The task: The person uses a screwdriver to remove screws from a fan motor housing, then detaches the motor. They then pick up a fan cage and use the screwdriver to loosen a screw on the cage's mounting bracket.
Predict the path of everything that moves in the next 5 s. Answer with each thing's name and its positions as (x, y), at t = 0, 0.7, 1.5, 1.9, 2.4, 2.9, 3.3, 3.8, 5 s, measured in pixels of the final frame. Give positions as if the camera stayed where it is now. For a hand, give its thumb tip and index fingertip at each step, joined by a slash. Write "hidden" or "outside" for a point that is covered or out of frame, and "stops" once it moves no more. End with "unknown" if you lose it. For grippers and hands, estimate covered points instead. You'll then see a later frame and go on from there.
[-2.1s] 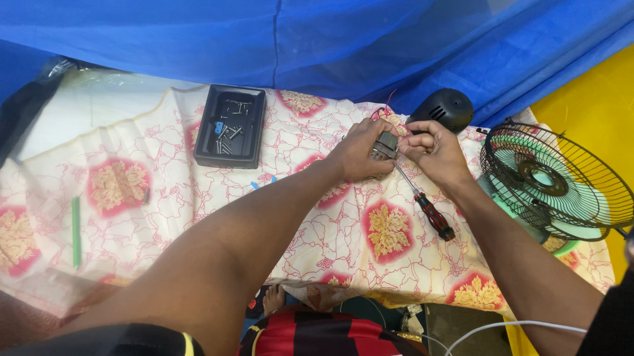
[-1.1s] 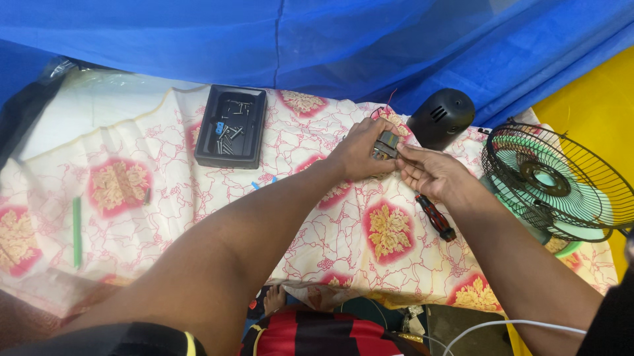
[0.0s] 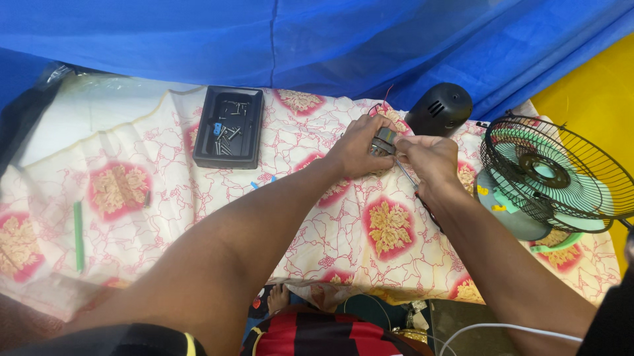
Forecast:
right hand: (398, 140)/(399, 144) (399, 134)/(393, 144) (400, 142)/(395, 151) (399, 138)/(393, 144) (393, 143)/(387, 146) (399, 143)/(395, 143) (407, 151)/(406, 154) (413, 201)/(433, 198) (409, 191)/(414, 182)

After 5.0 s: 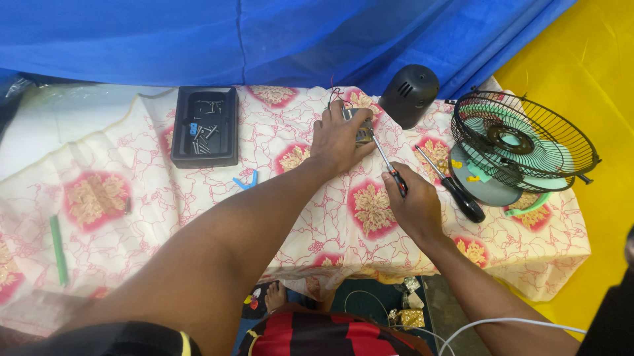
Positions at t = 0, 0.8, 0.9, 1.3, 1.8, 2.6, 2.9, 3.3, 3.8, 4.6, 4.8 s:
red and black screwdriver: (397, 180) (393, 182) (393, 182) (392, 181) (388, 179) (391, 181) (391, 179) (389, 180) (384, 178) (383, 169) (383, 170)
right hand: (385, 175)/(389, 166) (382, 175)/(386, 174) (382, 175)/(386, 174) (380, 181)/(396, 172) (387, 171)/(380, 185) (383, 173)/(384, 182) (396, 161)/(369, 176) (379, 172)/(380, 175) (378, 172)/(377, 176) (377, 169)/(376, 172) (373, 176)/(382, 170)

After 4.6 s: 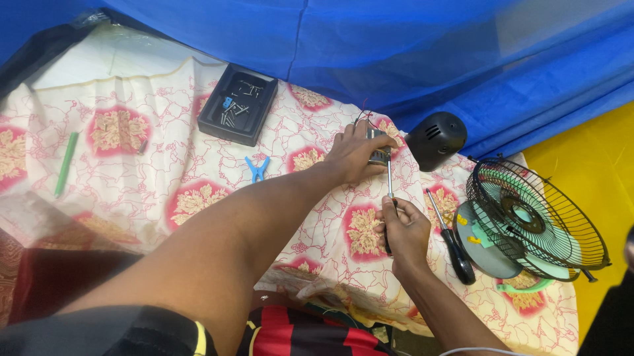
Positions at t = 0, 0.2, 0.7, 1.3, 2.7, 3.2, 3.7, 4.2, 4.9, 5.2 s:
right hand: (385, 201)/(383, 203) (379, 205)/(389, 204) (386, 206)/(388, 206) (395, 204)/(385, 208) (384, 201)/(390, 187) (380, 197)/(386, 180) (380, 195)/(386, 178) (380, 192)/(380, 197) (389, 196)/(391, 178) (401, 191)/(390, 177)

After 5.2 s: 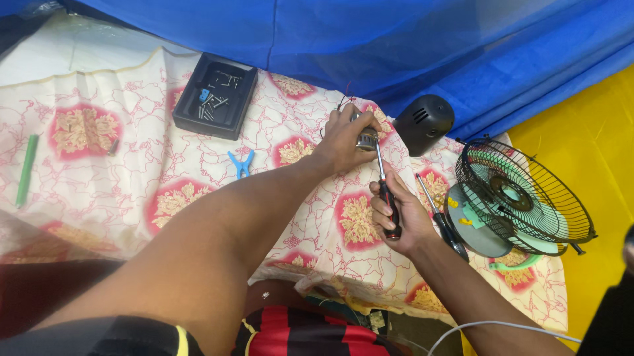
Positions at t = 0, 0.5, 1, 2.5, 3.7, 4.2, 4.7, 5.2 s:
metal fan motor: (365, 133) (363, 135) (351, 125) (340, 137) (328, 158) (326, 161) (330, 161) (331, 160)
red and black screwdriver: (384, 191) (409, 198) (405, 194) hidden hidden (392, 203) stops
left hand: (374, 154)/(377, 128) (372, 160)/(370, 105) (357, 143)/(347, 102) (351, 130)/(340, 135) (329, 186)/(323, 141) (319, 192)/(315, 139) (321, 191)/(316, 133) (330, 191)/(315, 132)
right hand: (392, 171)/(380, 159) (396, 196)/(403, 183) (400, 203)/(418, 185) (345, 145)/(355, 139) (377, 154)/(378, 164) (371, 170)/(368, 183) (375, 174)/(369, 184) (378, 176)/(370, 185)

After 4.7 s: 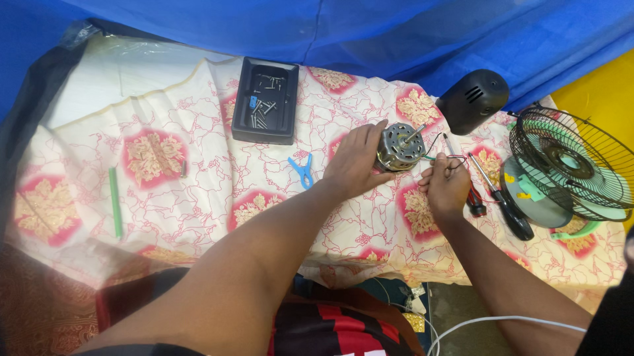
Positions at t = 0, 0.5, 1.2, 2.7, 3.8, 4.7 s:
metal fan motor: (400, 147) (399, 146) (392, 147) (397, 146) (389, 143) (364, 127)
black wire rear fan cage: (580, 162) (580, 162) (580, 162) (572, 154) (581, 152) (512, 96)
left hand: (393, 179)/(383, 121) (405, 178)/(381, 119) (407, 178)/(379, 121) (407, 168)/(386, 124) (402, 163)/(381, 125) (439, 74)/(409, 68)
right hand: (441, 154)/(434, 165) (444, 156)/(434, 166) (471, 157)/(462, 157) (548, 163)/(525, 148) (554, 149)/(520, 134) (494, 160)/(463, 168)

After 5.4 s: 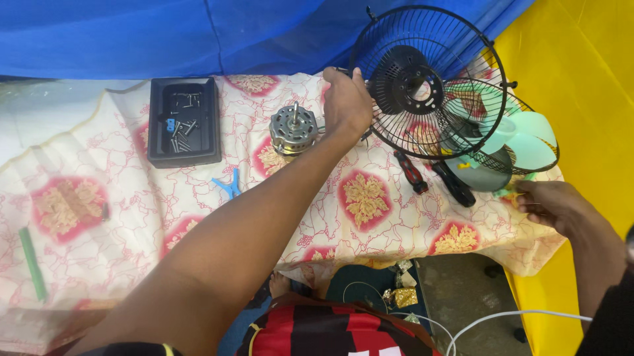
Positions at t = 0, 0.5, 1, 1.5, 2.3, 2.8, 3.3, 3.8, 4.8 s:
black wire rear fan cage: (426, 85) (427, 116) (426, 127) (423, 131) (417, 145) (410, 145) (407, 115) (419, 118) (415, 125)
mint green curved bracket: (517, 188) (527, 185) (579, 82) (581, 80) (571, 40) (518, 53) (518, 34) (487, 59) (477, 72)
left hand: (357, 70)/(337, 76) (358, 92)/(339, 102) (357, 100)/(341, 103) (357, 101)/(339, 104) (353, 112)/(334, 111) (347, 117)/(336, 115) (341, 123)/(331, 123) (325, 135)/(313, 144) (320, 141)/(278, 101)
right hand: (517, 182)/(515, 191) (531, 175)/(532, 180) (576, 154)/(581, 157) (573, 165)/(582, 162) (588, 121)/(568, 137) (537, 128)/(519, 142) (513, 126)/(491, 139) (465, 144)/(488, 153) (459, 154)/(478, 156)

